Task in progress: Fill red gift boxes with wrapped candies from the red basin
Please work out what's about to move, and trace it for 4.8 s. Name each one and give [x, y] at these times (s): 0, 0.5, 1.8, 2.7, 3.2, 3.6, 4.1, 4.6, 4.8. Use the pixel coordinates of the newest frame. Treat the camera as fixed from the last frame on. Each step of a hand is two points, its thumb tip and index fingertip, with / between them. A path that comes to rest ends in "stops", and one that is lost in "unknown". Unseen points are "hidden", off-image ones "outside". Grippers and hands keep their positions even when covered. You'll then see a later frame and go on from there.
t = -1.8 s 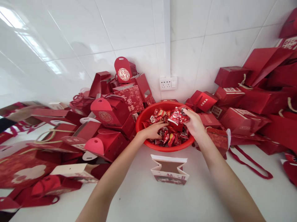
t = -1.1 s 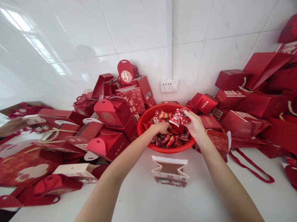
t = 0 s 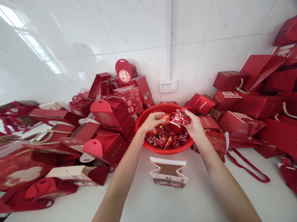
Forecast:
cartoon couple gift box: [168, 173] [168, 173] [170, 169] [170, 169] [171, 164] [163, 149] [168, 153] stops
bunch of red and white wrapped candies: [180, 119] [191, 114] [170, 156] [169, 157] hidden hidden hidden hidden hidden
orange-red wrapped candy: [164, 117] [163, 142] hidden hidden hidden hidden hidden hidden hidden
left hand: [169, 121]/[167, 116] [160, 141]/[166, 143] [162, 172]/[168, 153] [161, 172]/[169, 153] [165, 158]/[166, 158] [151, 131]/[151, 123] [156, 136]/[154, 120] [156, 135]/[156, 121] [156, 136]/[157, 125]
right hand: [184, 111]/[185, 111] [196, 105]/[197, 106] [170, 165]/[163, 157] [171, 161]/[161, 155] [180, 141]/[176, 135] [168, 137]/[163, 123] [170, 132]/[168, 130] stops

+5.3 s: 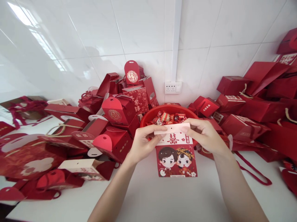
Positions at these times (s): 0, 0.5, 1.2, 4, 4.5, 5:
cartoon couple gift box: [175, 151] [175, 149] [176, 150] hidden [104, 182] [104, 182]
right hand: [179, 129]/[182, 134] [180, 128]/[182, 133] [187, 128]/[189, 137] outside outside [259, 123]/[264, 125]

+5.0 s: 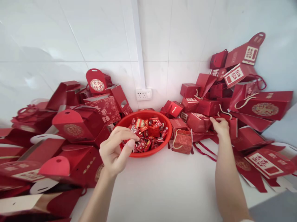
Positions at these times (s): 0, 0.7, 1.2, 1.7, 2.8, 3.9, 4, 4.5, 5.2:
red double-happiness gift box with white interior: [200, 122] [207, 117] [208, 120] [195, 129] [179, 168] [160, 177] [159, 180] [160, 183] [155, 185]
left hand: [132, 140]/[138, 141] [131, 129]/[135, 136] unknown
right hand: [209, 118]/[211, 119] [218, 109]/[222, 110] [223, 107]/[223, 108] [203, 112]/[204, 113] [174, 163]/[168, 168] [173, 175]/[172, 166] [175, 177]/[165, 162] [173, 196]/[155, 159] [164, 206]/[157, 157]

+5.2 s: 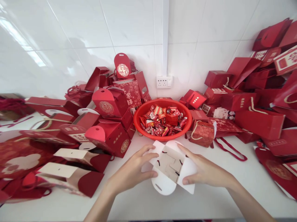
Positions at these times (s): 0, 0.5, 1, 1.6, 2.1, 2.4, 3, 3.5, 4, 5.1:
red double-happiness gift box with white interior: [170, 165] [171, 160] stops
bunch of red and yellow candy packets: hidden hidden [170, 119] [171, 116] [170, 112] [170, 111] [163, 110] [165, 109] [166, 114] [182, 108]
left hand: [155, 171]/[160, 157] [154, 151]/[156, 148] [162, 138]/[165, 126] [163, 138]/[165, 129] [163, 134]/[163, 131] [168, 120]/[166, 113] [164, 110]/[165, 106] [167, 115]/[164, 110] [166, 113]/[167, 112] [167, 125]/[165, 121]
right hand: [181, 183]/[175, 141] [184, 147]/[178, 135] [172, 121]/[169, 121] [170, 119]/[168, 112] [169, 116]/[167, 110] [170, 113]/[166, 106] [166, 114]/[166, 110] [171, 109]/[171, 109] [168, 113]/[168, 111] [183, 102]/[184, 103]

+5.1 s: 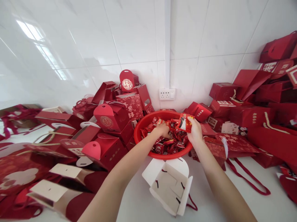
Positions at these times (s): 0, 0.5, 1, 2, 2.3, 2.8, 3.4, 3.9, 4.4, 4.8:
red and white patterned candy packet: hidden hidden hidden hidden hidden hidden hidden hidden [167, 121] [169, 115]
left hand: [170, 139]/[168, 135] [171, 141]/[166, 139] [168, 142]/[167, 141] [169, 143]/[171, 138] [168, 139]/[171, 138] [173, 120]/[169, 125] [176, 117]/[176, 120] [167, 142]/[170, 140] [169, 126]/[172, 121] [169, 118]/[169, 111]
right hand: [186, 117]/[188, 117] [187, 117]/[189, 118] [187, 117]/[189, 118] [187, 117]/[188, 117] [186, 117]/[187, 117] [184, 120]/[186, 118] [176, 121]/[180, 118] [181, 119]/[184, 117] stops

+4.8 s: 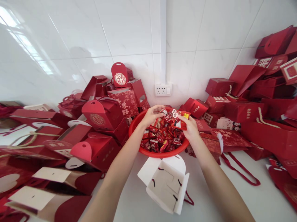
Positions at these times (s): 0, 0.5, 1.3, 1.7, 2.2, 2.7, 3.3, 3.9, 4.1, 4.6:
red and white patterned candy packet: [165, 112] [169, 114] [166, 106] [167, 106] [170, 108] [172, 112] [174, 114] [176, 114] [177, 115] [179, 114]
left hand: [165, 115]/[165, 108] [171, 120]/[170, 115] [170, 113]/[167, 112] [170, 113]/[167, 110] [170, 114]/[169, 110] [173, 119]/[172, 113] [174, 122]/[171, 114] [173, 119]/[172, 116] [169, 118]/[170, 120] [166, 137]/[166, 134]

